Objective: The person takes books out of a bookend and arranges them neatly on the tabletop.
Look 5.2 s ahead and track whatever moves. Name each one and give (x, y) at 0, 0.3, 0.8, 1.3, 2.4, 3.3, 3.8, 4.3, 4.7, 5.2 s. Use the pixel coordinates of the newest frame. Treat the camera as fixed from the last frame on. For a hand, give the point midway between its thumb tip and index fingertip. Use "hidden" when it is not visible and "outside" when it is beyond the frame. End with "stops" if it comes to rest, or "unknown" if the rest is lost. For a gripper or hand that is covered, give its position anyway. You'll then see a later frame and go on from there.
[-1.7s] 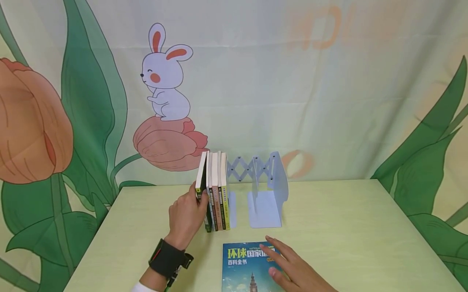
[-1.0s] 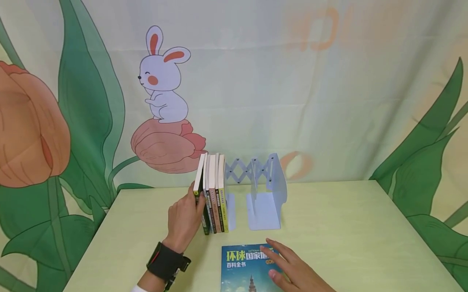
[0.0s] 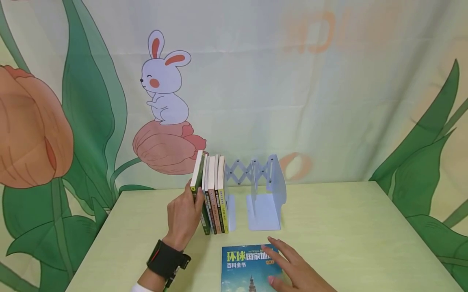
green Diary of a Wimpy Kid book: (200, 184) (199, 182) (198, 178) (197, 175) (196, 165) (194, 160) (193, 156) (191, 154) (188, 151) (185, 148)
left hand: (196, 180) (196, 178) (195, 176) (194, 172) (191, 162) (189, 157) (186, 154) (184, 152) (180, 152) (175, 149)

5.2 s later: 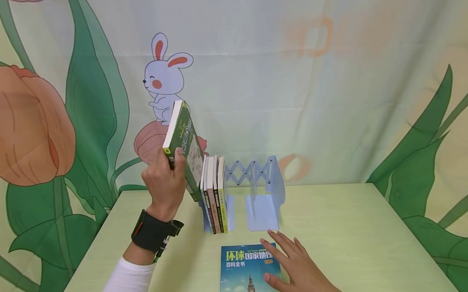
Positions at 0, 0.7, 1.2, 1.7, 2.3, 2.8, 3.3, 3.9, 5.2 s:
green Diary of a Wimpy Kid book: (186, 148) (183, 144) (185, 143) (191, 142) (201, 150) (212, 164) (219, 176) (229, 193) (240, 216)
left hand: (176, 148) (170, 150) (170, 150) (175, 155) (185, 163) (195, 173) (203, 182) (211, 195) (219, 215)
right hand: (253, 243) (253, 242) (253, 242) (254, 240) (256, 235) (258, 228) (257, 225) (257, 224) (257, 219)

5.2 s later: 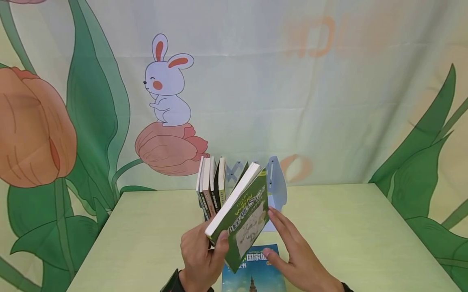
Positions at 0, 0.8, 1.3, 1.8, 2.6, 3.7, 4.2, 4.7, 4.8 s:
green Diary of a Wimpy Kid book: (241, 217) (244, 229) (246, 233) (247, 236) (253, 239) (256, 238) (258, 244) (258, 250) (257, 251)
left hand: (220, 217) (218, 222) (217, 218) (217, 213) (222, 211) (225, 221) (223, 221) (225, 225) (225, 226)
right hand: (258, 220) (263, 213) (269, 210) (268, 211) (270, 213) (275, 215) (273, 220) (271, 225) (271, 226)

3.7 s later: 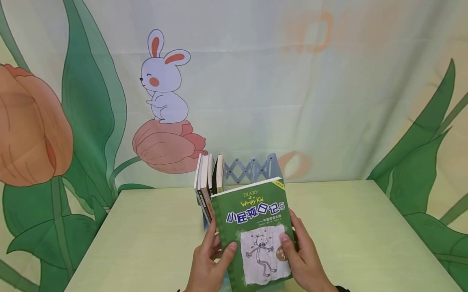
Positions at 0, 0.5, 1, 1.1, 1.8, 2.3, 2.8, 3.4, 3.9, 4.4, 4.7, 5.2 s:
green Diary of a Wimpy Kid book: (254, 235) (256, 241) (256, 247) (255, 248) (253, 254) (254, 262) (254, 267) (254, 272) (253, 275) stops
left hand: (223, 219) (221, 218) (223, 223) (223, 223) (222, 230) (224, 237) (226, 246) (226, 255) (225, 259) stops
right hand: (273, 213) (272, 218) (269, 223) (269, 223) (265, 231) (263, 240) (262, 248) (263, 255) (263, 259) stops

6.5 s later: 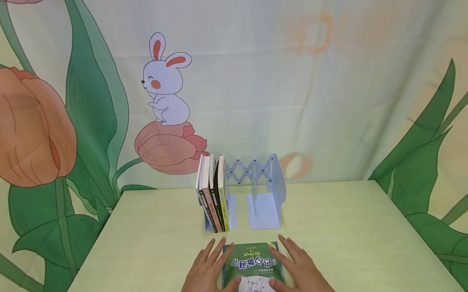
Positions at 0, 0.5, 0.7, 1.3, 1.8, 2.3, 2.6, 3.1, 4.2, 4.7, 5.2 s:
left hand: (232, 246) (234, 245) (231, 238) (217, 221) (207, 210) (195, 197) (188, 192) (186, 187) (194, 188) stops

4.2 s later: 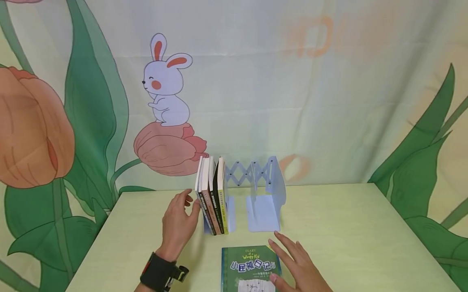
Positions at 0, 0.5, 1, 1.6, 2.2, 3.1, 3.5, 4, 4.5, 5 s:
thin white book with yellow title: (200, 194) (200, 194) (199, 193) (200, 191) (200, 190) (199, 191) (198, 190) (197, 185) (196, 184) (195, 180)

